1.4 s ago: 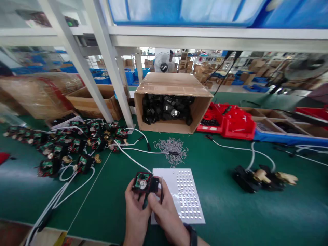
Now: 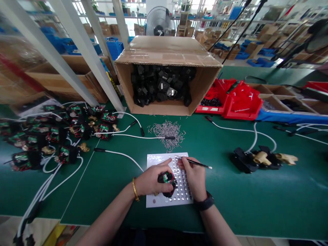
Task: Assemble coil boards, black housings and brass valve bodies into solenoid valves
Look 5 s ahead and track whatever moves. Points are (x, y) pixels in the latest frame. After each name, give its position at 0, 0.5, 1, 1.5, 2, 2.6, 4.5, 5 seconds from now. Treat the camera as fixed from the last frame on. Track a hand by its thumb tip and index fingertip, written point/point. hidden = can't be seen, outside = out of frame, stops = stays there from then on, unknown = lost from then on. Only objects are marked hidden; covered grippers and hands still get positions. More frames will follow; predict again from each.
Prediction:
coil board assembly with brass valve and white cable: (167, 182) (167, 181) (158, 167) (157, 170) (158, 170) (158, 170) hidden hidden
black tweezers: (196, 163) (195, 160) (196, 162) (186, 174) (185, 173) (184, 174) hidden (215, 181)
black plastic housing cover: hidden hidden hidden hidden hidden hidden (179, 91) (226, 201)
left hand: (174, 191)/(175, 179) (174, 189)/(175, 178) (167, 180)/(157, 155) (166, 183)/(156, 161) stops
right hand: (183, 158)/(182, 159) (181, 157)/(181, 160) (186, 159)/(186, 159) (176, 171)/(177, 172) (176, 170)/(177, 172) (174, 171)/(174, 171) (176, 96)/(178, 93) (216, 195)/(219, 185)

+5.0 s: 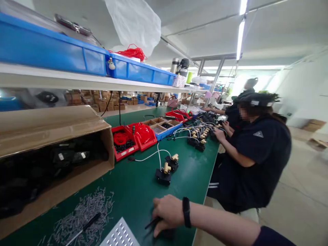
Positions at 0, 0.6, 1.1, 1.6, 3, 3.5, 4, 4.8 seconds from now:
black tweezers: (152, 223) hidden hidden outside hidden hidden (120, 198) outside
black plastic housing cover: (165, 232) (152, 224) outside outside hidden hidden hidden outside
right hand: (156, 239)/(157, 222) (149, 212)/(140, 222) outside outside (114, 218)/(117, 207) unknown

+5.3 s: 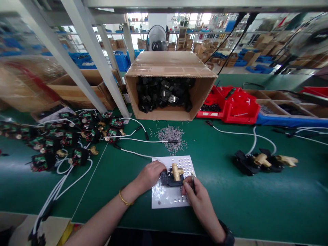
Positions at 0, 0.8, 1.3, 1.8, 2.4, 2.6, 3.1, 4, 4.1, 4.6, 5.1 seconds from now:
black tweezers: (194, 184) (205, 184) (213, 183) (195, 185) (190, 185) (209, 149) (201, 143) (200, 172) (193, 176) (202, 176) (186, 191)

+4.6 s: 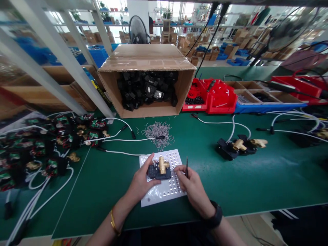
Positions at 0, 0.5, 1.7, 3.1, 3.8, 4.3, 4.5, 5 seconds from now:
coil board assembly with brass valve and white cable: (160, 169) (160, 169) (217, 160) (223, 150) (228, 146) stops
black tweezers: (187, 168) (173, 184) hidden hidden (233, 113) (244, 108) (255, 106) (231, 113)
black plastic housing cover: (160, 176) (160, 176) (210, 165) (226, 146) stops
left hand: (157, 182)/(152, 155) (157, 181)/(152, 154) (224, 138)/(216, 120) (197, 120)/(200, 116) (201, 118)/(203, 114) (196, 123)/(197, 124) (193, 121)/(197, 122) (204, 121)/(203, 122)
right hand: (177, 171)/(175, 172) (176, 183)/(168, 182) (209, 169)/(215, 159) (214, 124)/(211, 120) (222, 117)/(220, 121) (231, 110)/(228, 114) (240, 106)/(236, 112) (224, 115)/(224, 119)

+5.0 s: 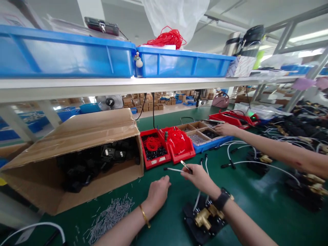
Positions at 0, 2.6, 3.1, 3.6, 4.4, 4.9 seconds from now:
coil board assembly with brass valve and white cable: (199, 221) hidden (191, 214) stops
black tweezers: (187, 167) hidden hidden outside outside outside

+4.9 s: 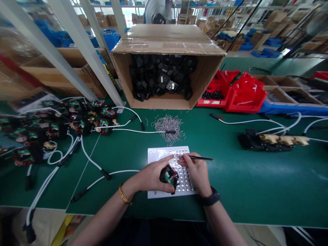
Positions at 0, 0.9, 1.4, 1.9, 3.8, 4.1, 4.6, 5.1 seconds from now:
black tweezers: (198, 158) (198, 159) (192, 164) (188, 161) (137, 92) (162, 100) (220, 159) hidden
coil board assembly with brass valve and white cable: (169, 177) (166, 174) (161, 163) (161, 162) hidden hidden hidden hidden
black plastic housing cover: hidden hidden hidden hidden (134, 92) (153, 100) (217, 151) (216, 146)
left hand: (175, 194)/(175, 156) (171, 192)/(170, 160) (167, 175)/(158, 153) (168, 177)/(159, 152) unknown
right hand: (184, 154)/(184, 157) (185, 155)/(186, 156) (181, 163)/(182, 164) (177, 160)/(177, 161) (136, 94)/(138, 93) (156, 101)/(157, 100) (223, 162)/(220, 154) (215, 150)/(211, 142)

